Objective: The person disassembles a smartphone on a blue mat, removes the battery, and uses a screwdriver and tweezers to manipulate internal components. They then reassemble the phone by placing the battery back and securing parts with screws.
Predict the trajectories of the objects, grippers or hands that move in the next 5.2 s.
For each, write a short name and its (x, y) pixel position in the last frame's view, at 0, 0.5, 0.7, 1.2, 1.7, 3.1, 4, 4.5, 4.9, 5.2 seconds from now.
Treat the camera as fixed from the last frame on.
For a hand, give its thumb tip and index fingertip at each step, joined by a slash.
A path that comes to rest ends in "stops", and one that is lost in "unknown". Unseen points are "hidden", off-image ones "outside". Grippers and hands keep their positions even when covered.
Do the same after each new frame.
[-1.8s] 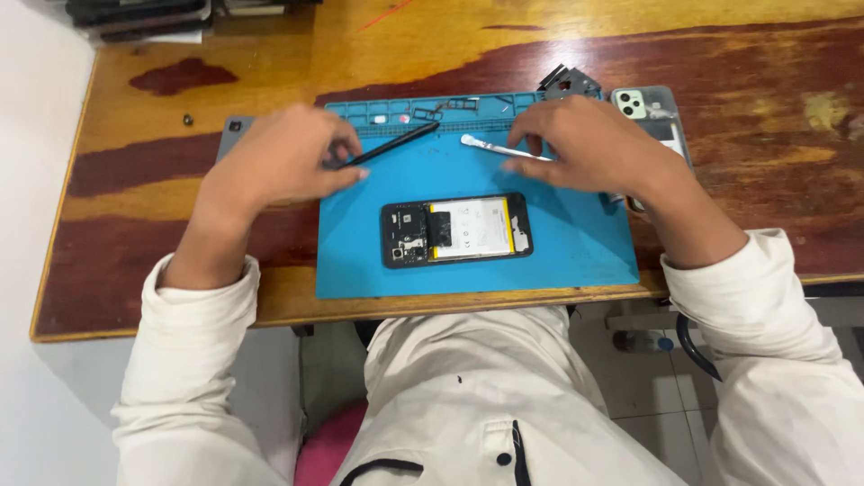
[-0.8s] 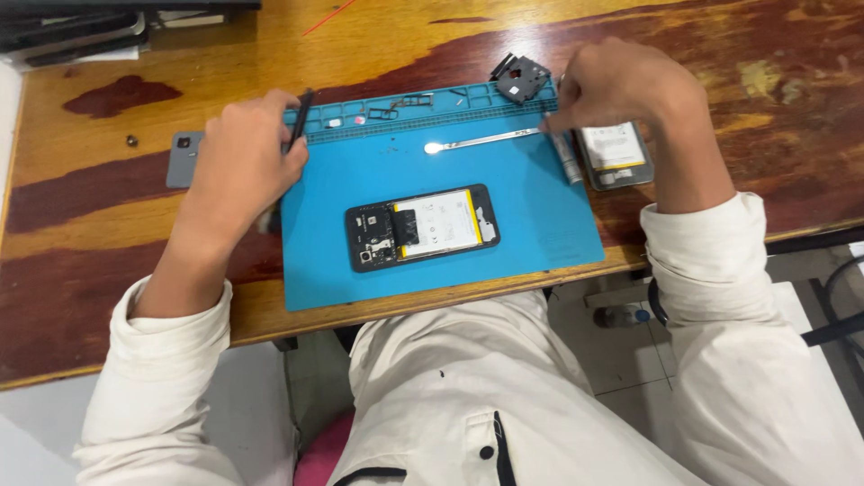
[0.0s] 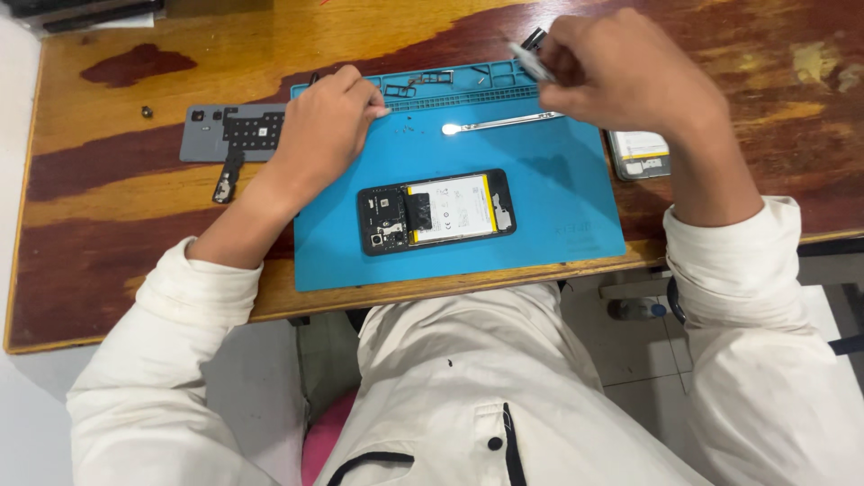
black cleaning brush: (304, 129) (300, 141) stops
gray precision screwdriver: (531, 62) (535, 30) (531, 22) (486, 82) (484, 80) (513, 131) (516, 130) (519, 138) (505, 143) (508, 144)
left hand: (383, 108)/(375, 106) (412, 76)/(403, 90) (417, 54)/(420, 84) (400, 68)/(414, 97) (411, 80)/(417, 111) (407, 114)/(424, 86) (392, 137)/(393, 126) (405, 101)/(389, 98) (446, 127)/(446, 133) (447, 128)/(442, 141)
right hand: (549, 97)/(555, 65) (526, 41)/(533, 22) (527, 32)/(547, 16) (484, 96)/(508, 65) (478, 97)/(499, 68) (503, 145)/(524, 103) (522, 145)/(535, 122) (524, 133)/(532, 124) (512, 129)/(526, 124) (518, 120)/(541, 125)

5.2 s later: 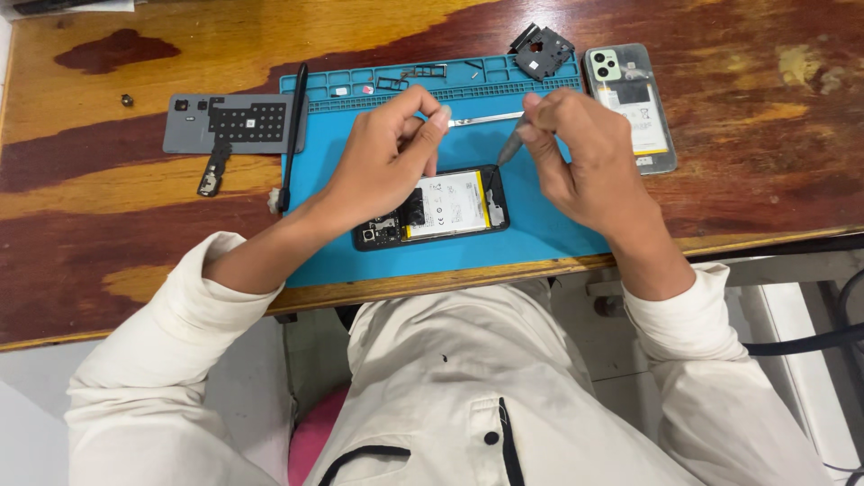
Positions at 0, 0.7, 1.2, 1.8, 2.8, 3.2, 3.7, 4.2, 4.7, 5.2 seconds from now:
left hand: (444, 123)/(439, 136) (461, 130)/(456, 161) (457, 126)/(453, 158) (458, 126)/(456, 160) (463, 136)/(459, 166) (464, 135)/(460, 165) (467, 141)/(462, 168) (467, 225)/(473, 213) stops
right hand: (516, 116)/(539, 121) (514, 131)/(533, 114) (521, 117)/(542, 121) (511, 144)/(529, 103) (499, 150)/(516, 103) (500, 143)/(527, 105) (509, 132)/(535, 115) (520, 115)/(538, 113) (518, 123)/(538, 113) (497, 142)/(526, 93)

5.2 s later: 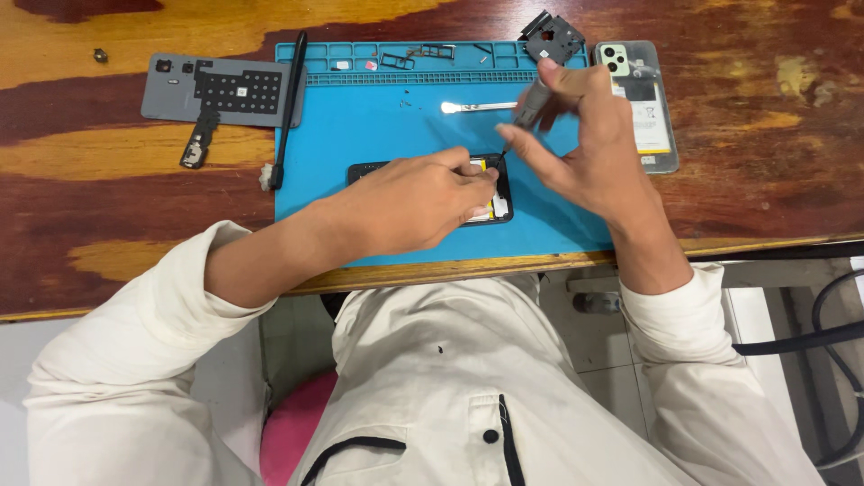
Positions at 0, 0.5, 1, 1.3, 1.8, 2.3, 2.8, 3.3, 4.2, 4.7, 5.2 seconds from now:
gray precision screwdriver: (531, 108) (533, 106) (591, 129) (573, 136) (570, 133) (583, 135) (586, 152) (582, 155) (588, 164) (580, 168) (580, 168)
left hand: (468, 215)/(476, 201) (476, 216)/(484, 201) (464, 115)/(464, 141) (466, 118)/(468, 146) (465, 116)/(468, 148) (488, 165)/(483, 173) (479, 143)/(474, 168) (480, 143)/(476, 167) (490, 162)/(488, 178) (483, 146)/(481, 169) (484, 148)/(478, 172)
right hand: (508, 127)/(546, 77) (515, 116)/(559, 75) (574, 125)/(691, 117) (544, 140)/(634, 125) (544, 137)/(640, 124) (564, 136)/(654, 105) (565, 149)/(656, 142) (560, 149)/(662, 145) (569, 160)/(664, 155) (560, 163)/(657, 163) (562, 165)/(658, 163)

